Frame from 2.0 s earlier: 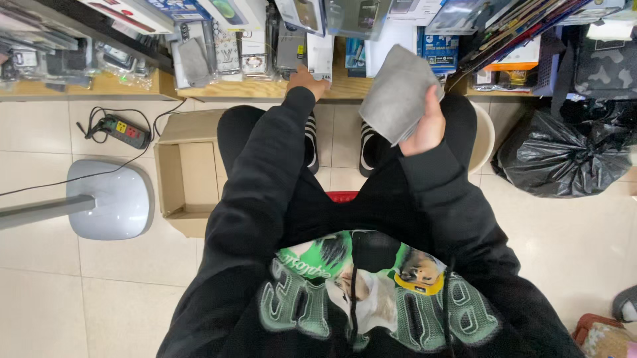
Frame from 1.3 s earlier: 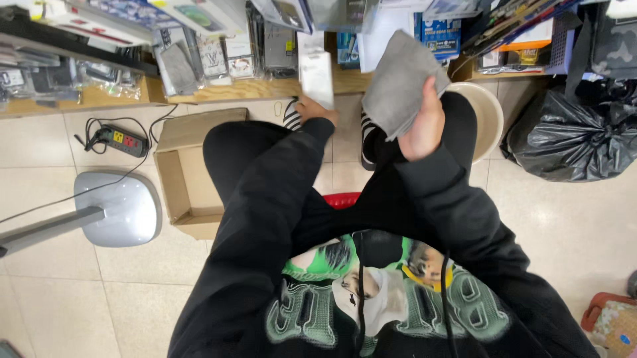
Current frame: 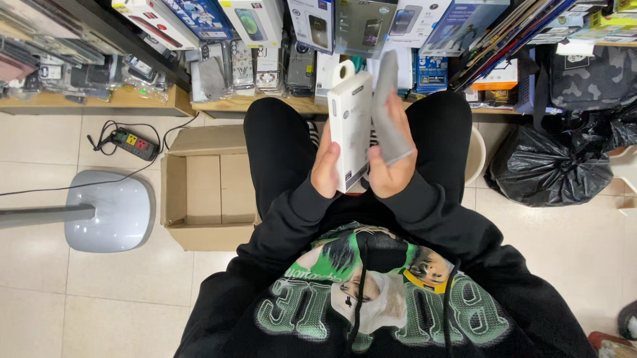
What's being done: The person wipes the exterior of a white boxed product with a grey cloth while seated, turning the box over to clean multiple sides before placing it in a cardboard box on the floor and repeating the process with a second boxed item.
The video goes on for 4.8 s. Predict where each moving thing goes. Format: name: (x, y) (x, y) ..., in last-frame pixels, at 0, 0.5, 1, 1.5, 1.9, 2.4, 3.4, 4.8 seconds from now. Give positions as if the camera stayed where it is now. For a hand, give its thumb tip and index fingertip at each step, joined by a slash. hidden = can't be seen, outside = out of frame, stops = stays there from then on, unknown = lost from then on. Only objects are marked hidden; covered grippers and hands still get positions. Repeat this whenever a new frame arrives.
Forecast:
white product box with hang tab: (350, 129) (314, 104) (323, 111) (347, 134) (348, 164) (342, 155) (351, 153) (349, 182)
grey cloth: (389, 109) (329, 162) (344, 128) (384, 149) (381, 147) (371, 160) (377, 133) (373, 159)
left hand: (333, 141)/(336, 107) (299, 132)/(315, 103) (311, 137)/(329, 113) (332, 173)/(336, 132) (334, 200)/(344, 160) (336, 187)/(343, 144) (341, 180)/(349, 146) (339, 206)/(350, 163)
right hand: (386, 134)/(402, 106) (321, 215)/(305, 174) (329, 176)/(319, 134) (396, 171)/(395, 143) (377, 177)/(364, 137) (365, 165)/(362, 153) (383, 157)/(370, 128) (357, 168)/(364, 159)

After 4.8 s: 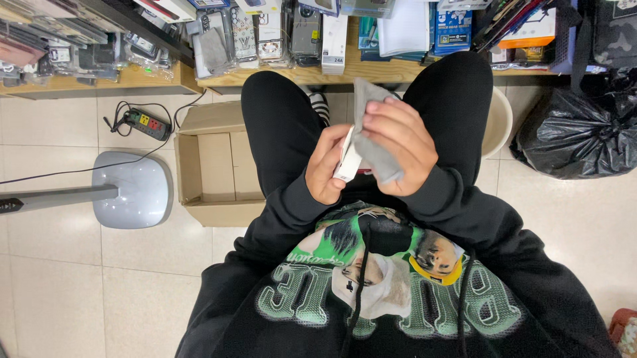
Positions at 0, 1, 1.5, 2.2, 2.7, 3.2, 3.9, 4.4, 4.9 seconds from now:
white product box with hang tab: (347, 159) (348, 190) (347, 163) (361, 162) (358, 170) (338, 152) (285, 96) (339, 122) (303, 85)
grey cloth: (370, 134) (392, 145) (395, 124) (386, 139) (383, 140) (364, 128) (364, 157) (364, 92) (363, 132)
left hand: (338, 185)/(348, 138) (318, 181)/(359, 158) (323, 179)/(347, 137) (351, 194)/(364, 147) (346, 197)/(360, 154) (307, 129)/(322, 110) (242, 75)/(263, 52) (310, 106)/(327, 83) (262, 70)/(291, 32)
right hand: (352, 144)/(360, 134) (413, 181)/(376, 149) (400, 141)/(374, 120) (393, 173)/(377, 141) (379, 171)/(369, 147) (371, 153)/(361, 101) (365, 157)/(347, 127) (375, 139)/(366, 73) (364, 163)/(359, 123)

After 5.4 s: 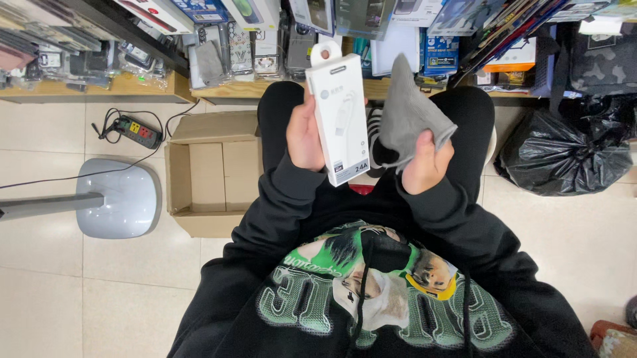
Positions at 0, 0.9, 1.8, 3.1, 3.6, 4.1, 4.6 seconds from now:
white product box with hang tab: (339, 117) (337, 86) (371, 117) (323, 90) (364, 138) (388, 150) (358, 162)
grey cloth: (410, 114) (358, 158) (398, 109) (371, 167) (391, 134) (413, 127) (395, 187)
left hand: (311, 97)/(317, 64) (308, 69)/(310, 36) (383, 141)/(372, 90) (308, 63)/(287, 36) (378, 148)/(365, 97) (387, 185)/(383, 132) (376, 181)/(357, 133)
right hand: (431, 119)/(428, 99) (362, 202)/(343, 166) (397, 144)/(391, 97) (376, 194)/(361, 166) (402, 159)/(383, 123) (430, 122)/(406, 132) (391, 201)/(390, 168)

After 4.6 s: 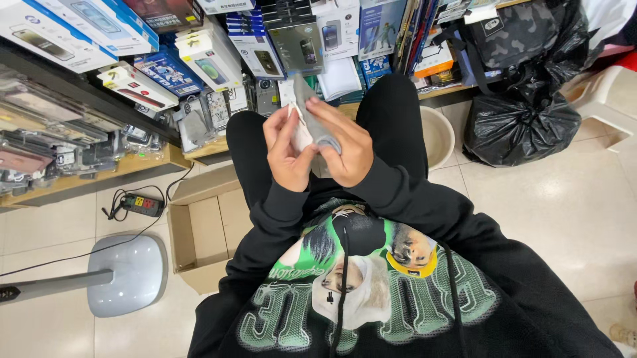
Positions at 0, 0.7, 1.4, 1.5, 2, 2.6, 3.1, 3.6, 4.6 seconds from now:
white product box with hang tab: (301, 131) (302, 142) (288, 149) (272, 137) (235, 122) (247, 118) (228, 112) (230, 142) (248, 166)
grey cloth: (318, 124) (325, 139) (294, 132) (292, 142) (321, 159) (285, 153) (320, 160) (314, 176) (315, 167)
left hand: (319, 142)/(293, 109) (313, 153)/(287, 119) (281, 144)/(279, 105) (259, 134)/(264, 104) (192, 126)/(213, 85) (247, 135)/(249, 93) (175, 123)/(192, 74) (200, 185)/(191, 117) (222, 212)/(215, 140)
right hand: (318, 135)/(310, 112) (330, 123)/(305, 123) (310, 177)/(294, 126) (300, 193)/(279, 150) (332, 160)/(317, 141) (287, 212)/(258, 164) (339, 149)/(317, 126) (332, 156)/(340, 180) (323, 137)/(300, 135)

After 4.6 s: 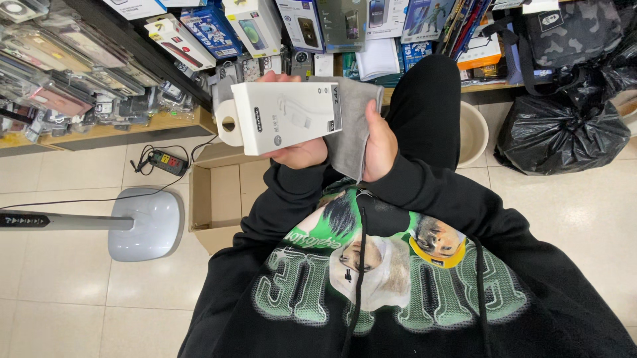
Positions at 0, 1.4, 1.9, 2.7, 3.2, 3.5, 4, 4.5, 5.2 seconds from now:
white product box with hang tab: (289, 113) (311, 103) (334, 124) (276, 82) (326, 116) (300, 84) (279, 78) (301, 91) (337, 161)
grey cloth: (352, 127) (343, 112) (355, 89) (348, 139) (336, 72) (321, 113) (341, 135) (361, 138) (333, 87)
left hand: (258, 155)/(261, 83) (292, 86)/(297, 65) (320, 102)/(325, 78) (234, 76)/(264, 40) (331, 108)/(312, 59) (292, 84)/(275, 50) (264, 67)/(252, 52) (286, 84)/(277, 59) (318, 111)/(331, 66)
right hand: (367, 94)/(341, 94) (343, 144)/(338, 100) (355, 122)/(350, 77) (354, 132)/(340, 112) (347, 127)/(330, 78) (332, 145)/(316, 115) (347, 150)/(333, 125) (375, 116)/(382, 133) (328, 154)/(311, 95)

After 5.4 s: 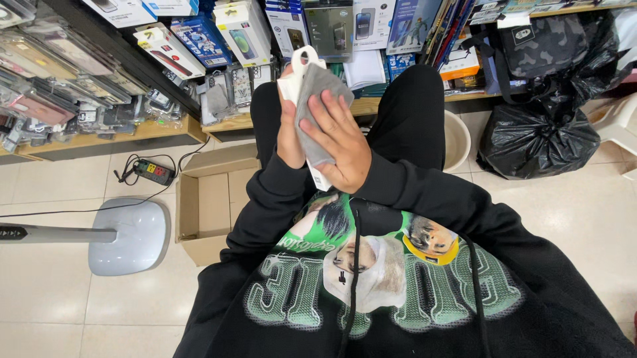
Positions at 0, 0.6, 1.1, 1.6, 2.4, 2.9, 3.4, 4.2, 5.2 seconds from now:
white product box with hang tab: (304, 119) (257, 84) (333, 185) (267, 91) (325, 129) (265, 93) (315, 114) (320, 116) (273, 114)
grey cloth: (320, 111) (332, 142) (324, 88) (312, 134) (336, 96) (313, 124) (342, 120) (339, 119) (332, 138)
left hand: (293, 104)/(299, 64) (212, 73)/(203, 27) (316, 129)/(305, 74) (237, 82)/(236, 42) (328, 140)/(324, 96) (235, 104)/(217, 47) (307, 142)/(287, 89) (329, 151)/(310, 93) (242, 143)/(230, 88)
right hand: (318, 170)/(302, 119) (343, 145)/(320, 120) (322, 154)/(296, 91) (311, 174)/(293, 139) (343, 140)/(328, 87) (310, 166)/(302, 122) (354, 110)/(336, 79) (341, 149)/(336, 91) (344, 113)/(319, 107)

